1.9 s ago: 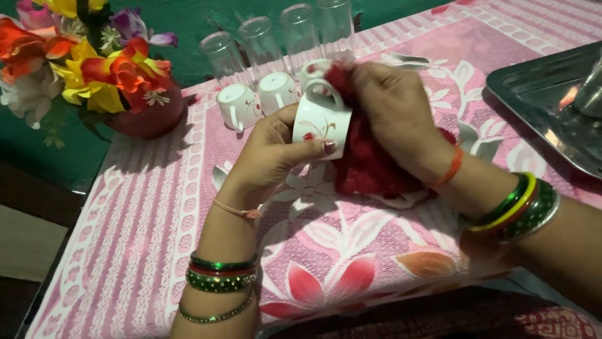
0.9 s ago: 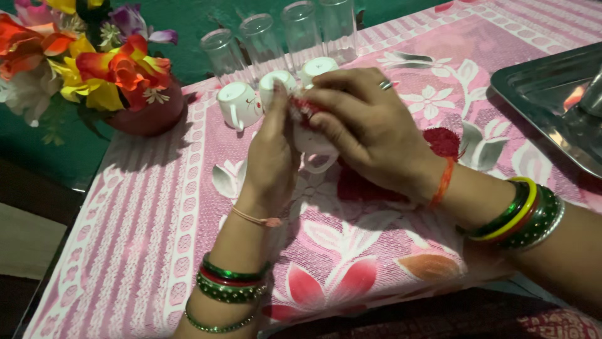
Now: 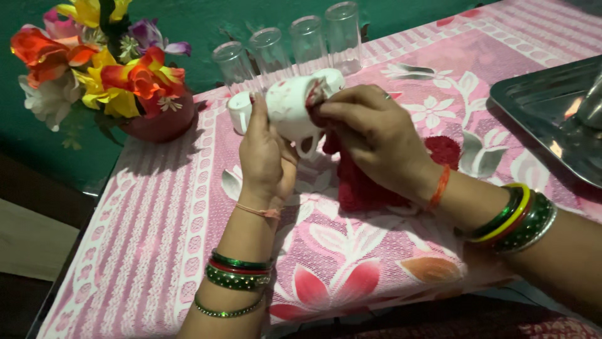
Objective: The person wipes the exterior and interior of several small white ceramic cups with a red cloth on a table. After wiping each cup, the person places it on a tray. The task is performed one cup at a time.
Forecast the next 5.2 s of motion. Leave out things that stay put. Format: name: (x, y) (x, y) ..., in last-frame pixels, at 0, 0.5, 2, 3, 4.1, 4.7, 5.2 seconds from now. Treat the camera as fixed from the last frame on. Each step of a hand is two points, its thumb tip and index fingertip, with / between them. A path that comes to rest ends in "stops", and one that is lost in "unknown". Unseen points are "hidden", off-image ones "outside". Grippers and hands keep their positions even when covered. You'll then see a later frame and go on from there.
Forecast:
white floral ceramic cup: (295, 108) (305, 105) (316, 114) (271, 126) (298, 109) (308, 112) (305, 138)
red cloth with white pattern: (374, 177) (372, 171) (366, 156) (370, 138) (359, 144) (369, 183) (355, 171)
left hand: (254, 92)/(287, 86) (274, 101)/(292, 88) (307, 110)/(315, 123) (208, 98)/(265, 78) (251, 89)/(269, 100) (274, 94)/(296, 94) (276, 93)/(311, 93)
right hand: (332, 128)/(323, 109) (342, 109)/(335, 97) (343, 91)/(344, 77) (317, 151)/(273, 136) (361, 116)/(362, 66) (331, 152)/(312, 135) (328, 123)/(321, 114)

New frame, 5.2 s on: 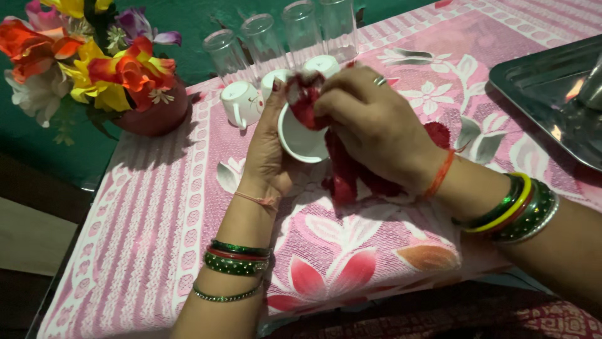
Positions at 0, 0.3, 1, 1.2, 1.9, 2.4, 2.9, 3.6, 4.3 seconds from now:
white floral ceramic cup: (304, 132) (301, 127) (302, 121) (303, 140) (304, 134) (308, 132) (298, 118) (301, 110) (292, 128)
red cloth with white pattern: (356, 165) (369, 175) (357, 170) (353, 171) (384, 155) (396, 146) (360, 139) (347, 158) (353, 151)
left hand: (272, 87)/(309, 86) (273, 89)/(312, 100) (271, 81)/(310, 88) (286, 89)/(318, 88) (299, 94)/(319, 111) (299, 96)/(323, 108) (269, 87)/(296, 86) (282, 101)/(305, 107) (274, 89)/(300, 86)
right hand: (327, 117)/(319, 107) (323, 149)/(302, 130) (327, 127)/(327, 116) (312, 140)/(314, 122) (329, 168)/(313, 157) (336, 167)/(316, 148) (350, 117)/(321, 77) (325, 155)/(288, 140) (332, 142)/(294, 113)

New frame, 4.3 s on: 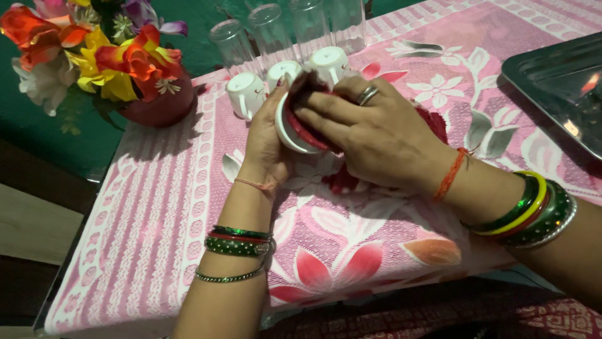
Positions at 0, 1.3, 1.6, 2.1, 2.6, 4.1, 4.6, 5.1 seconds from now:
white floral ceramic cup: (299, 124) (314, 124) (305, 119) (317, 127) (320, 129) (307, 127) (296, 118) (285, 109)
red cloth with white pattern: (362, 151) (374, 167) (356, 146) (383, 163) (395, 157) (360, 165) (361, 163) (359, 159)
left hand: (282, 85)/(308, 81) (294, 90)/(320, 97) (277, 88)/(300, 81) (298, 94)/(327, 100) (305, 96)/(323, 100) (289, 81)/(326, 76) (290, 95)/(312, 94) (258, 76)/(297, 76)
right hand: (340, 140)/(302, 110) (344, 145)/(321, 123) (349, 118)/(324, 85) (344, 143)/(319, 123) (351, 170)/(329, 150) (353, 123)/(315, 82) (339, 151)/(297, 126) (351, 160)/(313, 126)

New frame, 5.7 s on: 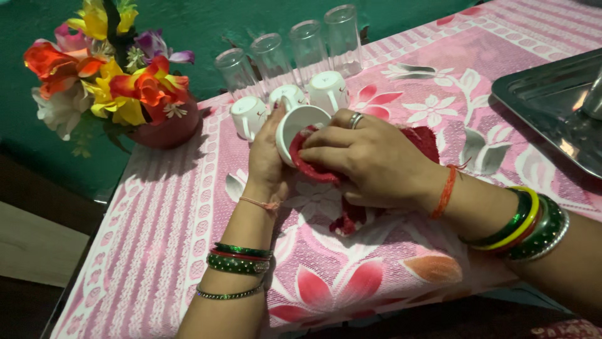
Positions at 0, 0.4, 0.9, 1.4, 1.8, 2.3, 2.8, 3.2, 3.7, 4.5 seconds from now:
white floral ceramic cup: (301, 135) (299, 131) (301, 149) (306, 125) (302, 136) (303, 131) (294, 128) (312, 141) (311, 137) hidden
red cloth with white pattern: (354, 179) (350, 178) (346, 171) (348, 169) (355, 173) (364, 178) (353, 171) (360, 181) (354, 175) (345, 166)
left hand: (278, 101)/(303, 103) (273, 101)/(303, 105) (288, 112)/(307, 101) (288, 104)/(316, 113) (286, 101)/(312, 110) (276, 104)/(297, 106) (269, 96)/(301, 91) (298, 107)/(320, 110) (291, 101)/(316, 103) (299, 106)/(320, 105)
right hand: (342, 185)/(305, 159) (340, 173)/(305, 149) (329, 155)/(289, 129) (321, 169)/(282, 150) (330, 176)/(300, 152) (355, 165)/(317, 155) (337, 136)/(310, 108) (338, 150)/(308, 130) (343, 136)/(324, 118) (328, 152)/(309, 140)

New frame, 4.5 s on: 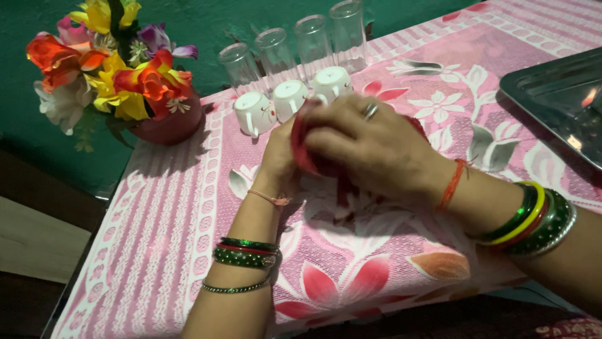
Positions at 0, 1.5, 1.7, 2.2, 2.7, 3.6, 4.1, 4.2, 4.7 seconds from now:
white floral ceramic cup: hidden (312, 127) (318, 149) (322, 147) (321, 143) (309, 123) (319, 132) (319, 133) (333, 145)
red cloth with white pattern: (350, 169) (362, 171) (350, 165) (352, 161) (351, 164) (355, 171) (381, 172) (375, 172) (401, 153)
left hand: (303, 107)/(324, 107) (294, 92)/(320, 101) (308, 104)/(329, 101) (308, 111)/(329, 114) (305, 102)/(326, 102) (284, 92)/(306, 92) (298, 100)/(317, 103) (296, 100)/(316, 99) (301, 112)/(318, 120)
right hand: (333, 155)/(314, 142) (331, 179)/(308, 161) (337, 144)/(322, 121) (344, 129)/(332, 97) (342, 132)/(325, 106) (339, 163)/(314, 130) (343, 168)/(327, 151) (337, 163)/(329, 154) (377, 142)/(338, 126)

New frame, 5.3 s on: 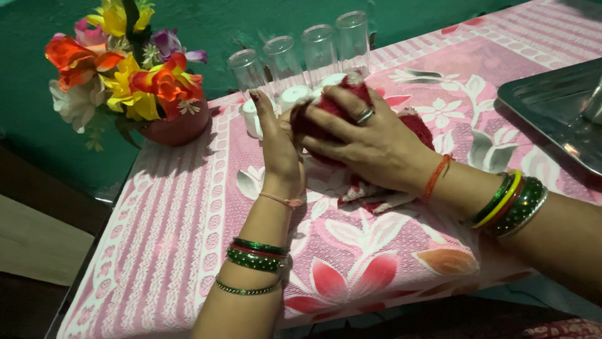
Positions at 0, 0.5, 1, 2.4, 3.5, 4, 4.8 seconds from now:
white floral ceramic cup: (340, 129) (334, 110) hidden hidden (333, 110) (332, 116) (328, 117)
red cloth with white pattern: (365, 146) (379, 170) (356, 146) (367, 150) (376, 167) stops
left hand: (254, 97)/(316, 95) (319, 113)/(328, 110) (243, 101)/(308, 91) (277, 98)/(316, 95) (322, 113)/(328, 115) (277, 96)/(332, 111) (268, 101)/(327, 109)
right hand: (338, 152)/(302, 137) (348, 151)/(339, 81) (331, 140)/(295, 134) (347, 147)/(303, 125) (349, 150)/(342, 76) (354, 152)/(341, 71) (351, 152)/(333, 81)

